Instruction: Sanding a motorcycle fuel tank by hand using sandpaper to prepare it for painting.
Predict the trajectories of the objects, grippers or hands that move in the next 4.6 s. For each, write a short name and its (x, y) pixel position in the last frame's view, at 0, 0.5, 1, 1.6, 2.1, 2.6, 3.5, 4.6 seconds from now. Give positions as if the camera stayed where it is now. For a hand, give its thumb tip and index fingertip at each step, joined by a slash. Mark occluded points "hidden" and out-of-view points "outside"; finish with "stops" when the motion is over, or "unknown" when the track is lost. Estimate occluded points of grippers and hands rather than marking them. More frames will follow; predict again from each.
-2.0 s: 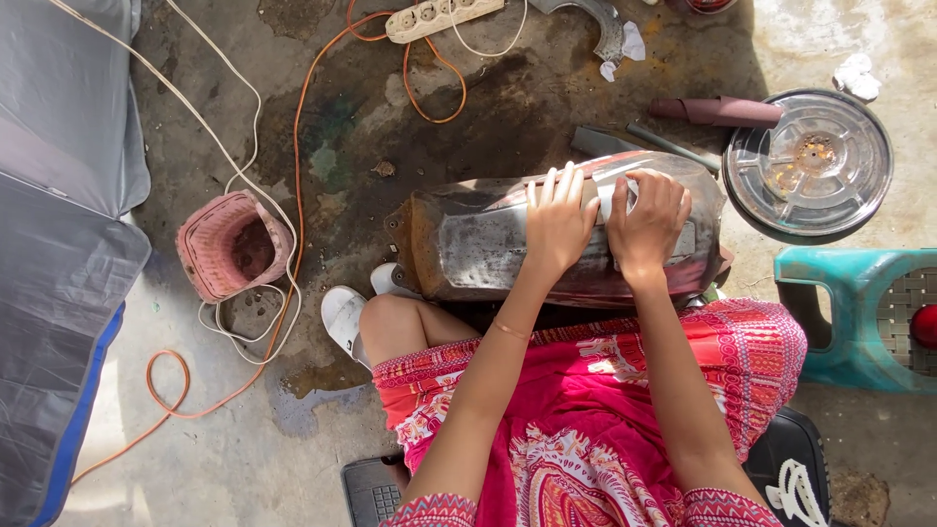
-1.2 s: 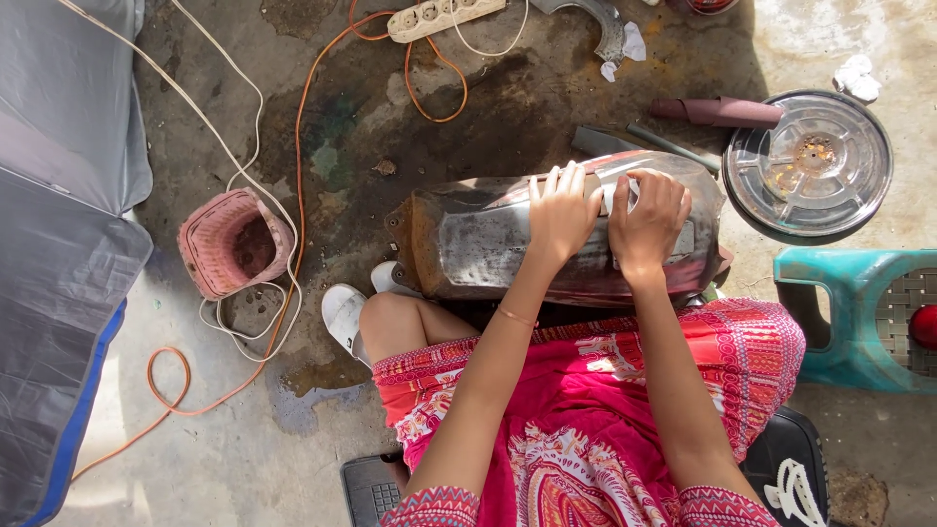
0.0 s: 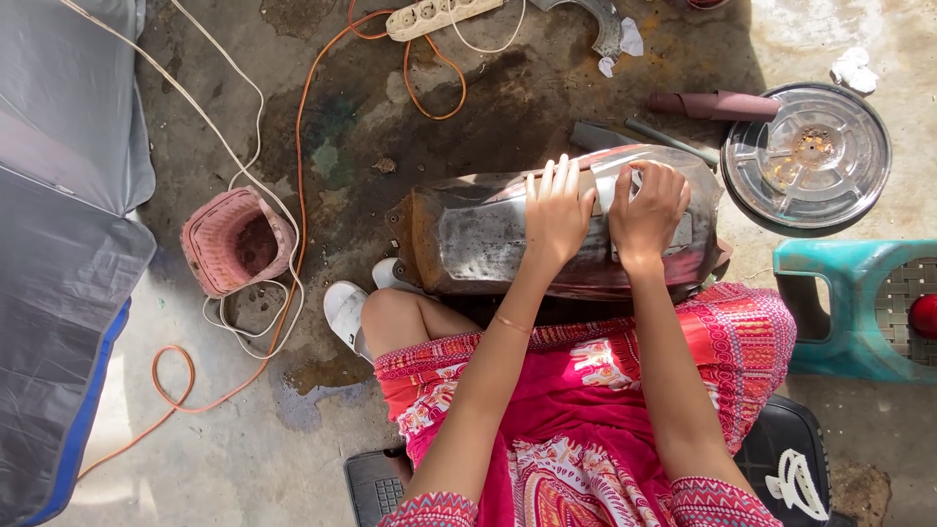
left hand: (595, 188)/(576, 164) (592, 190)/(574, 164) (593, 210)/(567, 176) (598, 183)/(573, 160) (596, 210)/(573, 174) (600, 197)/(579, 169) (599, 205)/(581, 173) (597, 190)/(583, 167)

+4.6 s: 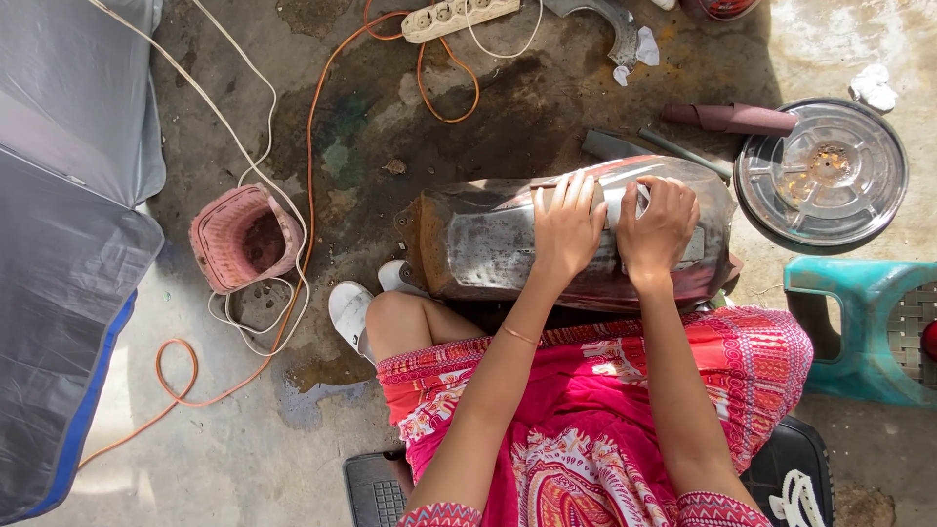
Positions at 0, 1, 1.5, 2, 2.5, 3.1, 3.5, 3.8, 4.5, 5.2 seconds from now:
left hand: (606, 202)/(592, 179) (616, 185)/(603, 168) (609, 219)/(598, 187) (619, 191)/(608, 172) (603, 189)/(592, 173) (593, 225)/(583, 194) (599, 190)/(587, 173) (599, 224)/(588, 191) (606, 202)/(591, 178) (605, 200)/(590, 177)

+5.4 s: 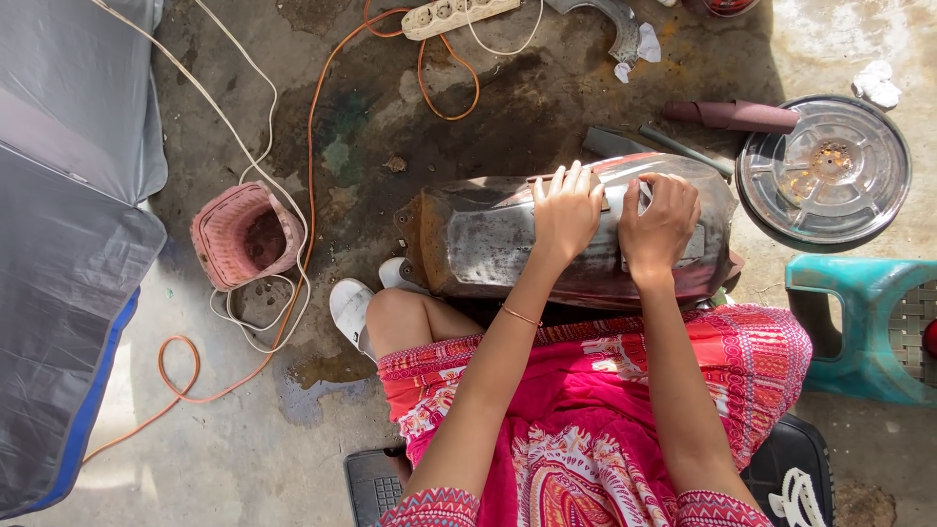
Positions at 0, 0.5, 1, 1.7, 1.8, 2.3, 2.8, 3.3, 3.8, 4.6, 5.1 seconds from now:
folded dark sandpaper piece: (568, 192) (555, 215) (573, 190) (568, 197) (571, 190) (561, 221) (574, 189) (569, 200) (576, 189) (570, 211) (579, 188)
left hand: (604, 187)/(589, 169) (593, 227)/(581, 192) (612, 185)/(595, 167) (609, 198)/(592, 175) (609, 187)/(592, 168) (598, 237)/(590, 200) (614, 188)/(596, 168) (607, 206)/(593, 178) (615, 186)/(597, 167) (609, 226)/(596, 190) (620, 185)/(601, 166)

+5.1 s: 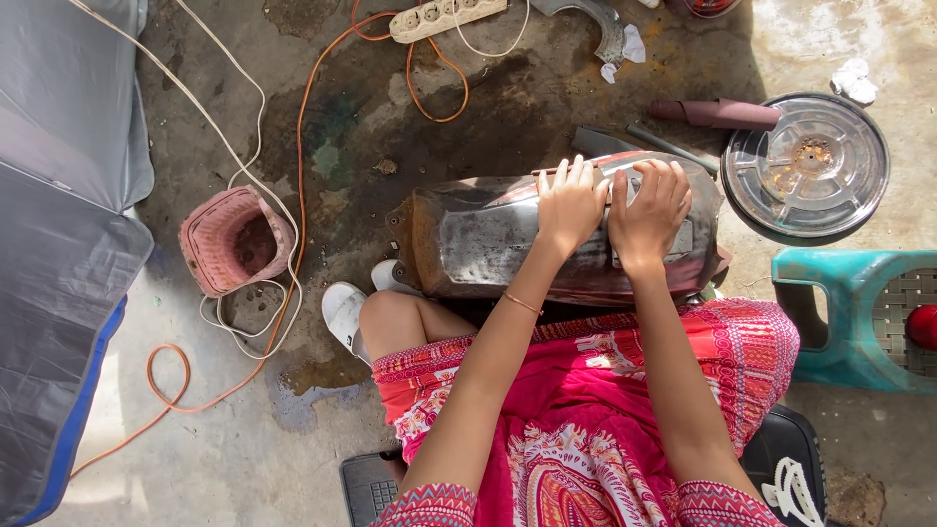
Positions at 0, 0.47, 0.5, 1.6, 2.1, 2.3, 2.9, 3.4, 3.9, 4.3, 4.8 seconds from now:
folded dark sandpaper piece: (570, 186) (560, 213) (559, 211) (564, 194) (565, 200) (560, 214) (568, 192) (570, 215) (569, 191) (553, 221) (564, 189)
left hand: (610, 182)/(591, 164) (599, 225)/(584, 189) (599, 224)/(584, 187) (604, 198)/(585, 171) (604, 212)/(588, 177) (601, 228)/(585, 191) (606, 195)/(590, 169) (607, 229)/(598, 192) (604, 195)/(596, 172) (588, 234)/(581, 197) (597, 181)/(588, 162)

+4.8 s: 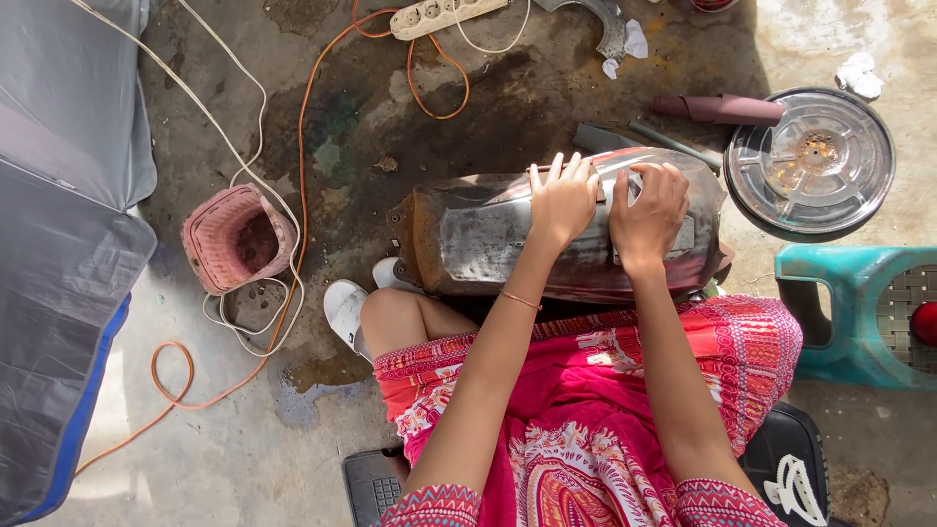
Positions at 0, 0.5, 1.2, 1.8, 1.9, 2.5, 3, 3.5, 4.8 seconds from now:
folded dark sandpaper piece: (565, 186) (555, 214) (561, 201) (557, 191) (557, 190) (549, 213) (540, 190) (535, 216) (578, 183)
left hand: (598, 178)/(588, 159) (590, 227)/(585, 193) (597, 210)/(585, 177) (592, 188)/(578, 168) (591, 182)/(577, 166) (588, 224)/(574, 190) (571, 177)/(554, 164) (569, 221)/(551, 190) (616, 182)/(602, 162)

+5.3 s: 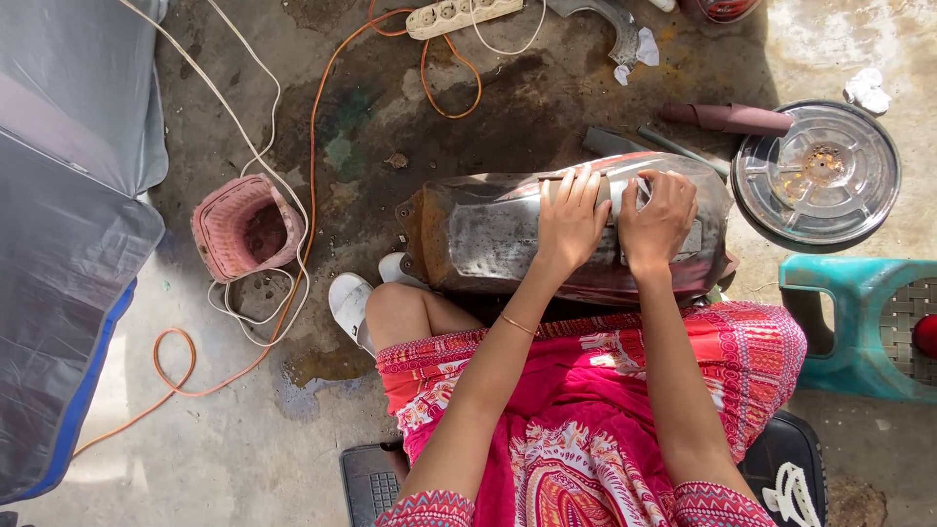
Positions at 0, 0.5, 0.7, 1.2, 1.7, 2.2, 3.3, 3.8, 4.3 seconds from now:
folded dark sandpaper piece: (574, 195) (577, 184) (577, 189) (571, 188) (570, 189) (582, 239) (534, 196) stops
left hand: (611, 200)/(598, 176) (615, 180)/(598, 164) (613, 192)/(598, 170) (608, 187)/(592, 170) (606, 192)/(591, 171) (576, 237)/(574, 191) (518, 186)/(517, 168) (510, 186)/(504, 163) (511, 185)/(507, 164)
right hand: (636, 184)/(642, 181) (636, 185)/(641, 181) (637, 185)/(642, 181) (634, 185)/(641, 181) (636, 187)/(643, 184) (618, 198)/(632, 183) (545, 183)/(561, 161) (540, 183)/(546, 165) (537, 206)/(540, 183)

